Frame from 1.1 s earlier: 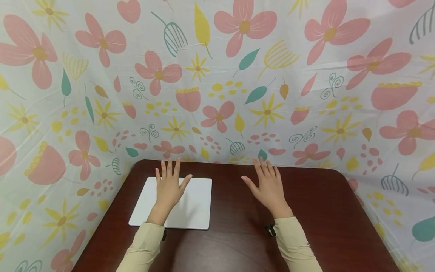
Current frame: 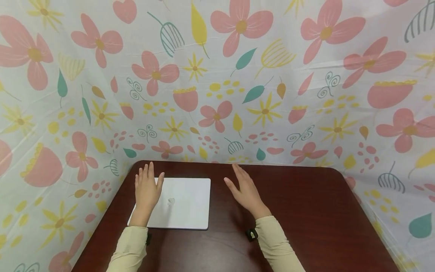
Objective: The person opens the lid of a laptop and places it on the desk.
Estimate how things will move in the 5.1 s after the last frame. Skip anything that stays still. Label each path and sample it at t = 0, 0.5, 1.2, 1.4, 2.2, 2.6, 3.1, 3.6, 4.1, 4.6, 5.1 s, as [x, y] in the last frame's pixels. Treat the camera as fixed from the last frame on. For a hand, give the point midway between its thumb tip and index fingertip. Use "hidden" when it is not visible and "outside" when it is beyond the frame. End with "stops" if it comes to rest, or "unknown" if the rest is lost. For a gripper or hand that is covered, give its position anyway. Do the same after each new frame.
silver Apple laptop: [171, 202] [171, 202] [171, 202] [172, 202] [173, 203] [173, 202] [175, 202] [181, 202] [192, 201] [203, 201] [210, 201]
left hand: [164, 169] [159, 174] [154, 187] [151, 190] [149, 199] [148, 200] [148, 203] [155, 203] [165, 205] [179, 201] [185, 199]
right hand: [236, 172] [229, 178] [217, 194] [216, 197] [214, 202] [214, 202] [216, 201] [225, 200] [237, 199] [247, 200] [254, 201]

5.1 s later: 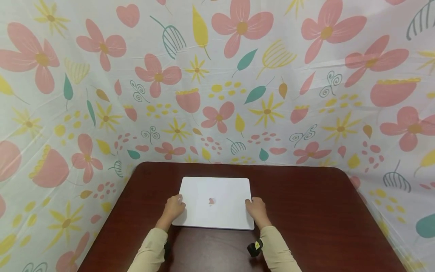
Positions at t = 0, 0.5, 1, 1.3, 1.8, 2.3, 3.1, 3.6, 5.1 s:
silver Apple laptop: [213, 202] [219, 203] [225, 203] [227, 203] [231, 203] stops
left hand: [189, 200] [195, 201] [199, 207] [202, 207] [206, 208] [207, 209] [209, 211] [206, 215] [206, 215]
right hand: [257, 202] [264, 202] [270, 202] [273, 203] [276, 203] [277, 203] [273, 223] [278, 225] [280, 209]

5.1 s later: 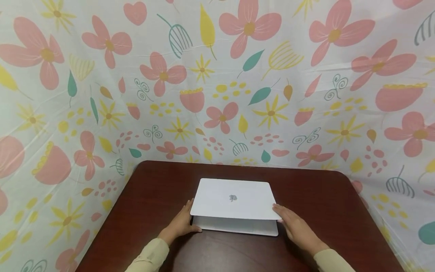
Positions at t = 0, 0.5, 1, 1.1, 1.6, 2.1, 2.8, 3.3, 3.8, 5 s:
silver Apple laptop: [235, 205] [235, 204] [236, 204] [236, 204] [236, 201] [236, 196] [237, 192] [237, 191] [237, 192] hidden
right hand: [282, 212] [284, 205] [285, 197] [285, 195] [286, 178] [285, 164] [281, 160] [279, 168] [278, 171] unknown

